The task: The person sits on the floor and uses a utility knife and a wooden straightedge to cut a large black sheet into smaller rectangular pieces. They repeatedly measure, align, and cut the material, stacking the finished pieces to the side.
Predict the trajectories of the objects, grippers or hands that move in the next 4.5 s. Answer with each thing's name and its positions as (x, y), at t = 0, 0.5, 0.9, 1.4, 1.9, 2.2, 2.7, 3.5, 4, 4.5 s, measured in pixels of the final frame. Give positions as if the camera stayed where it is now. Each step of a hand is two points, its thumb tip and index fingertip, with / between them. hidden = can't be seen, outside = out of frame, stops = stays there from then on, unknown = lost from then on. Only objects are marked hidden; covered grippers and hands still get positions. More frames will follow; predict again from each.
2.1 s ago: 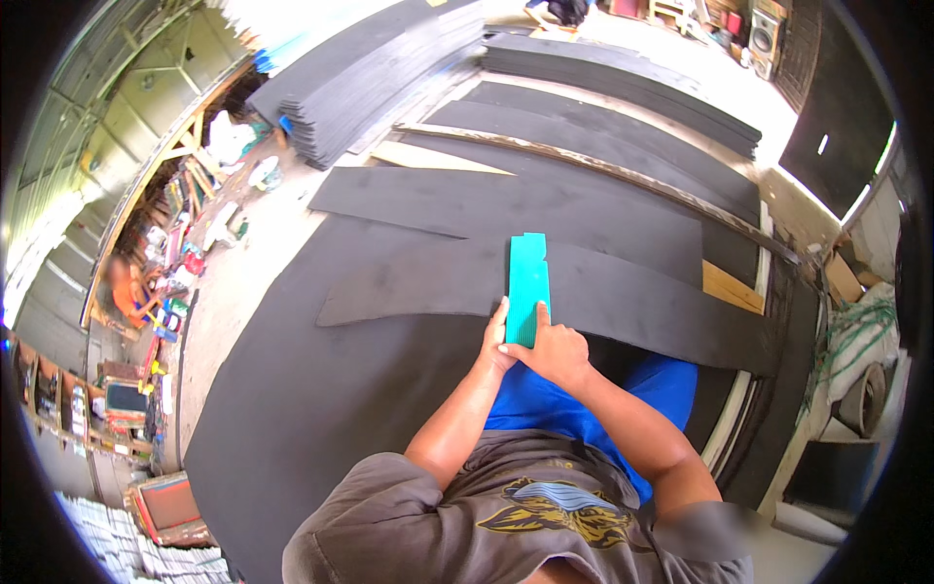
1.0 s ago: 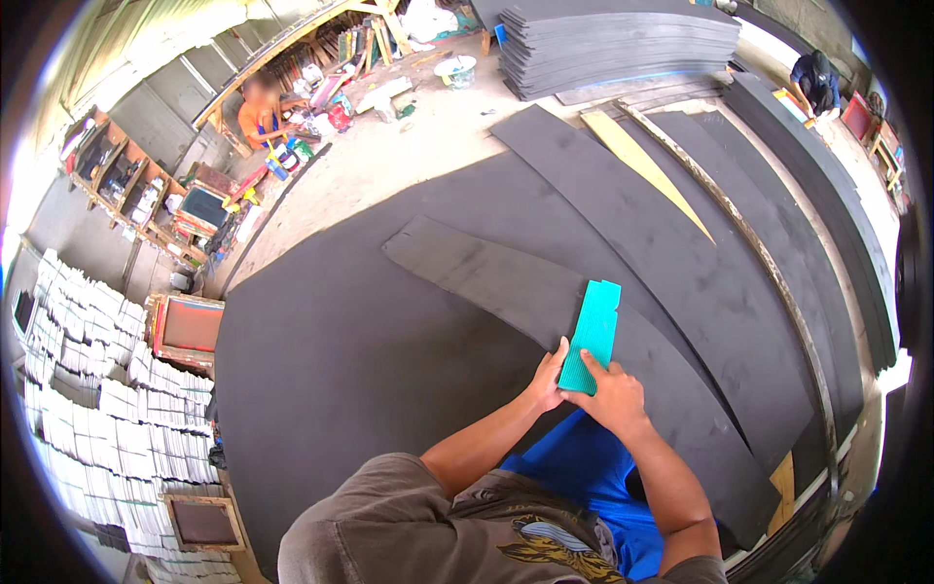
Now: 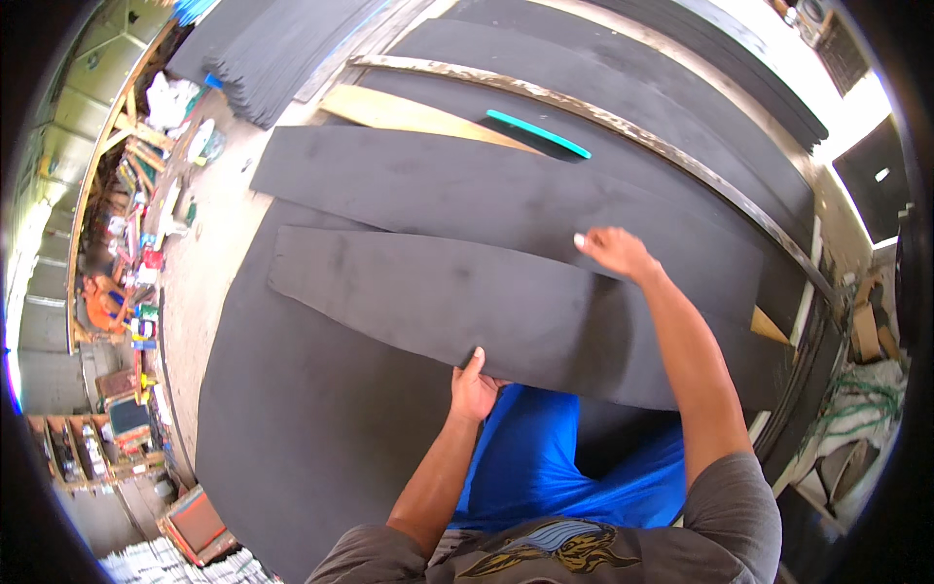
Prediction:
long black foam strip: (504, 310) (651, 358) (773, 485) (768, 535) (720, 539) (709, 522) (706, 532) (789, 393) stops
left hand: (478, 349)/(486, 335) (517, 353)/(505, 308) (722, 416)/(737, 365) (777, 498)/(800, 457) (697, 549)/(703, 516) (673, 557)/(679, 528) (680, 545)/(680, 525) (744, 430)/(739, 410) (580, 297)/(566, 281) (524, 293)/(508, 270)
right hand: (578, 242)/(591, 239) (747, 342)/(764, 345) (808, 522)/(800, 536) outside (696, 576)/outside (693, 560)/(681, 566) (660, 529)/(688, 528) (723, 432)/(759, 415) (616, 325)/(630, 283) (624, 275)/(615, 247)

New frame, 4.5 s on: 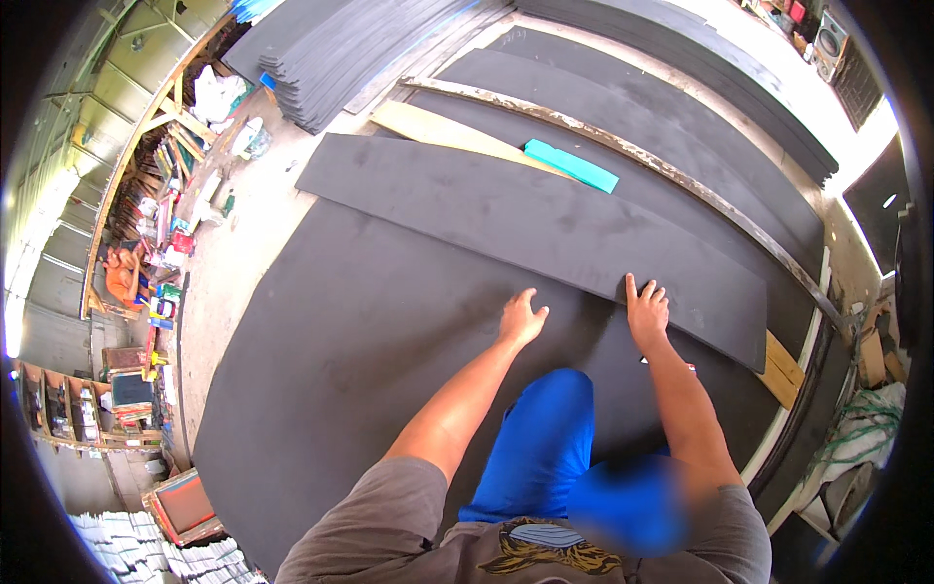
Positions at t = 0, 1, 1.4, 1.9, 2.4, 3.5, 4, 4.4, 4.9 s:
long black foam strip: (547, 226) (635, 338) (631, 333) (626, 338) (605, 370) (675, 211) (762, 34) hidden hidden
left hand: (546, 310)/(532, 289) (556, 308)/(558, 281) (555, 311)/(559, 281) (558, 322)/(559, 297) (531, 363)/(541, 348) (494, 220)/(542, 180) (323, 30)/outside unknown
right hand: (638, 299)/(631, 273) (768, 424)/(764, 407) (720, 410)/(735, 392) (715, 398)/(718, 389) (691, 423)/(685, 411) (866, 332)/(849, 288) unknown

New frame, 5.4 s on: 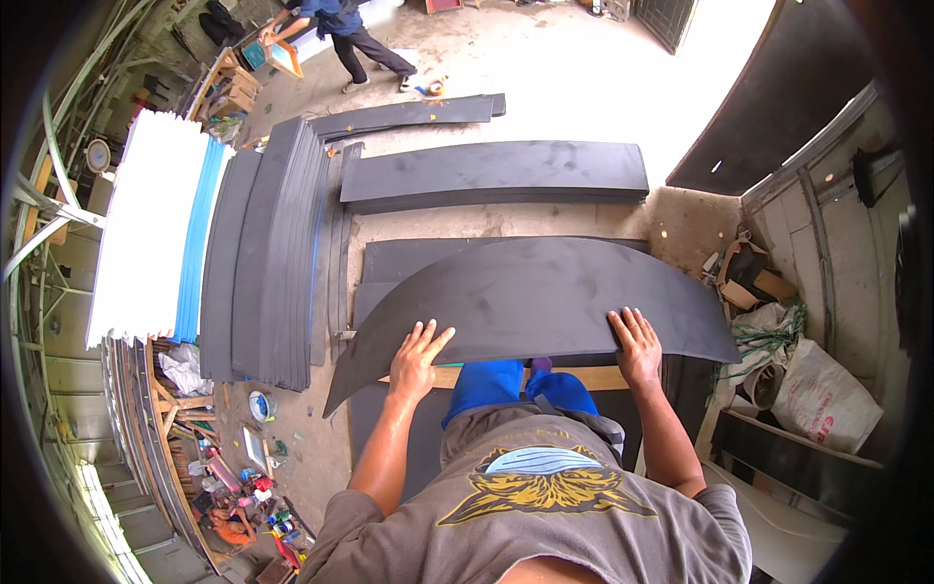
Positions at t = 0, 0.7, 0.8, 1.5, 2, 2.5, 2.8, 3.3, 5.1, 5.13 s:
long black foam strip: (528, 299) (478, 177) (470, 166) (457, 107) (487, 157) (515, 155) (518, 155) (523, 154) (611, 211) (611, 211)
left hand: (426, 356)/(452, 328) (398, 260)/(419, 230) (392, 247)/(415, 219) (389, 161)/(407, 144) (424, 200)/(437, 189) (418, 202)/(430, 186) (427, 203)/(434, 185) (435, 202)/(437, 185) (529, 282)/(557, 299) (530, 282)/(558, 298)
right hand: (626, 337)/(614, 313) (601, 244)/(582, 216) (592, 228)/(572, 204) (546, 141)/(529, 128) (543, 198)/(530, 186) (536, 190)/(523, 178) (542, 188)/(527, 176) (536, 196)/(531, 178) (536, 337)/(548, 348) (536, 337)/(549, 348)

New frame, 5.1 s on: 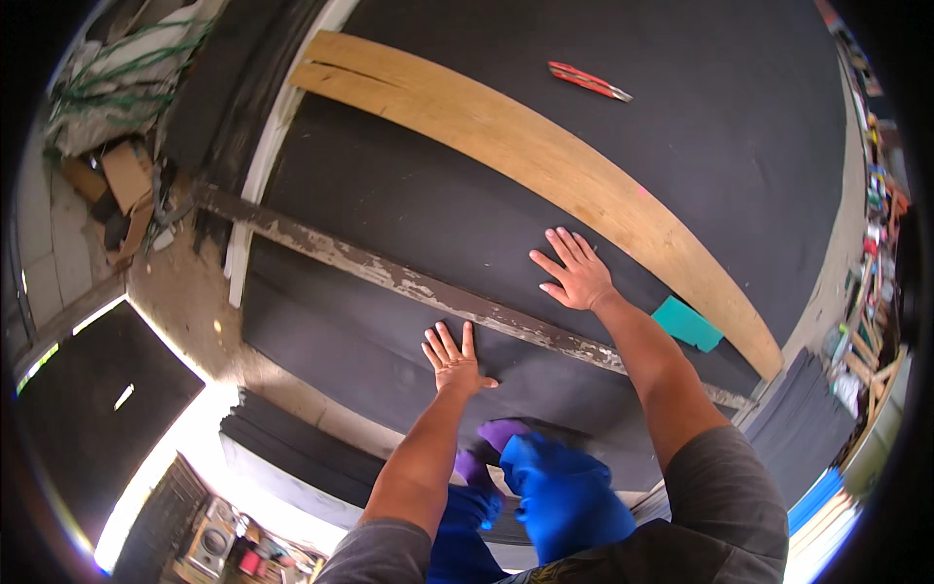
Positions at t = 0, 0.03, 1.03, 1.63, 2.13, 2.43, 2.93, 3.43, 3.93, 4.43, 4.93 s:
light wooden plank: (562, 165) (562, 165) (640, 214) (573, 322) (520, 381) (510, 391) (525, 402) (541, 404) (541, 402) (519, 387) (514, 369)
large black foam sheet: (657, 131) (657, 131) (657, 131) (657, 131) (657, 131) (657, 131) (657, 131) (657, 131) (697, 154) (665, 158) (641, 151)
left hand: (497, 384)/(461, 321) (496, 384)/(459, 321) (466, 360)/(432, 291) (470, 349)/(434, 287) (445, 390)/(424, 366) (440, 386)/(430, 377) (490, 339)/(479, 326) (476, 326)/(483, 325) (475, 344)/(483, 344) (480, 368)/(483, 359) (499, 359)/(495, 352)
right hand: (545, 284)/(532, 250) (543, 284)/(531, 250) (647, 268)/(658, 217) (598, 371)/(600, 342) (530, 428)/(527, 404) (520, 430)/(518, 406) (514, 425)/(537, 410) (525, 421)/(551, 411) (522, 419)/(544, 407) (531, 409)/(555, 392) (549, 400)/(572, 389)

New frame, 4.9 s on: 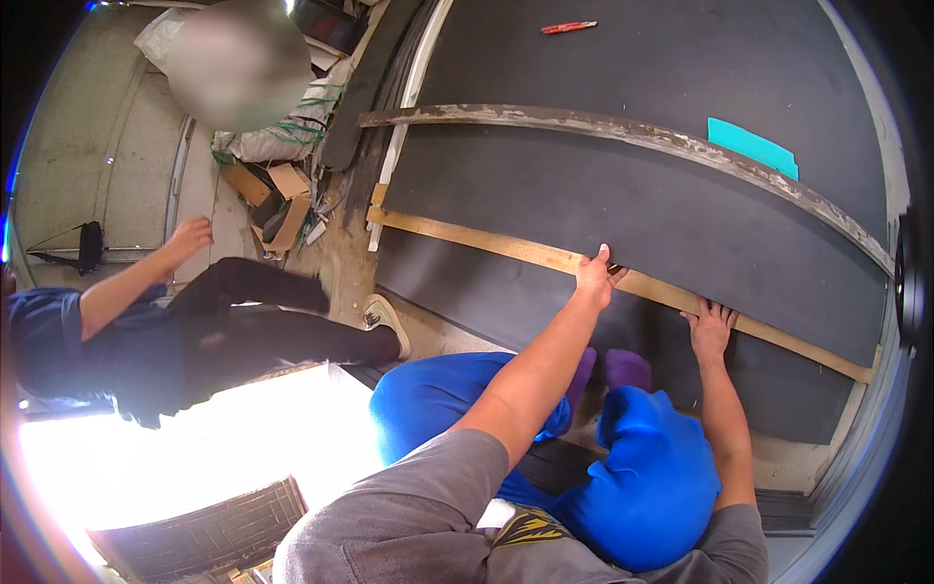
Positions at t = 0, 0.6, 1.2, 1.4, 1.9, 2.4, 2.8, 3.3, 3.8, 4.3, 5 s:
light wooden plank: (635, 283) (644, 284) (641, 284) (660, 292) (666, 293) (643, 282) (644, 285) (664, 292) (671, 293) (497, 239) (469, 236)
large black foam sheet: (657, 73) (666, 76) (691, 84) (698, 64) (716, 58) (673, 73) (662, 72) (693, 70) (700, 62) (702, 59) (653, 72)
left hand: (602, 242)/(601, 247) (599, 245)/(600, 252) (595, 247)/(593, 253) (588, 248)/(588, 253) (580, 245)/(581, 252) (590, 245)/(590, 254) (598, 251)/(598, 258) (584, 250)/(583, 251) (580, 246)/(578, 252) (580, 248)/(580, 252) (577, 244)/(573, 260)
right hand: (683, 313)/(702, 292) (684, 306)/(702, 301) (680, 306)/(695, 302) (674, 310)/(685, 304) (673, 301)/(686, 291) (727, 317)/(731, 312) (761, 319)/(754, 323) (753, 313)/(748, 310) (763, 317)/(781, 330) (765, 320)/(791, 333) (771, 324)/(791, 326)

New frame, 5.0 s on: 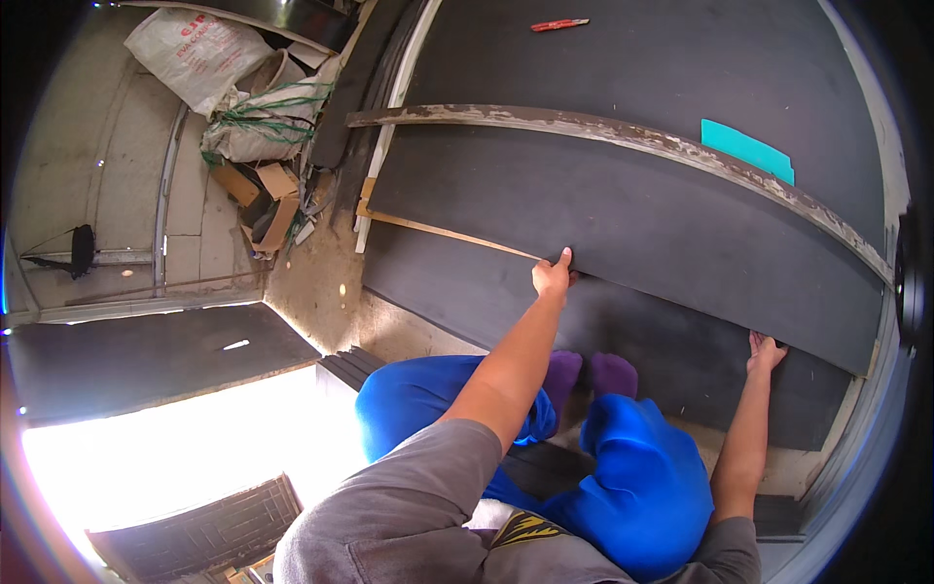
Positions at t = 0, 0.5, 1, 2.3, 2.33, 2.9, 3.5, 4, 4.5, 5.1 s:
light wooden plank: (460, 237) (371, 188) (378, 175) stops
long straightedge with chipped brown paint: (649, 140) (649, 140) (649, 140) (680, 222) (680, 221) (644, 230) (643, 235) (654, 261) (668, 268) (665, 264)
large black foam sheet: (649, 73) (653, 68) (696, 73) (725, 44) stops
left hand: (568, 247)/(564, 263) (568, 248)/(566, 259) (569, 254)/(558, 269) (607, 227)/(603, 147) (609, 225)/(607, 145) (610, 215)/(614, 148) (618, 233)/(614, 181) (618, 251)/(625, 203) (583, 270)/(587, 214) (580, 264)/(583, 214)
right hand: (764, 330)/(785, 332) (768, 328)/(783, 330) (769, 339)/(785, 346) (705, 199)/(711, 173) (705, 200)/(712, 173) (710, 212)/(718, 182) (728, 243)/(740, 213) (724, 276)/(742, 245) (736, 311)/(765, 273) (738, 303)/(761, 275)

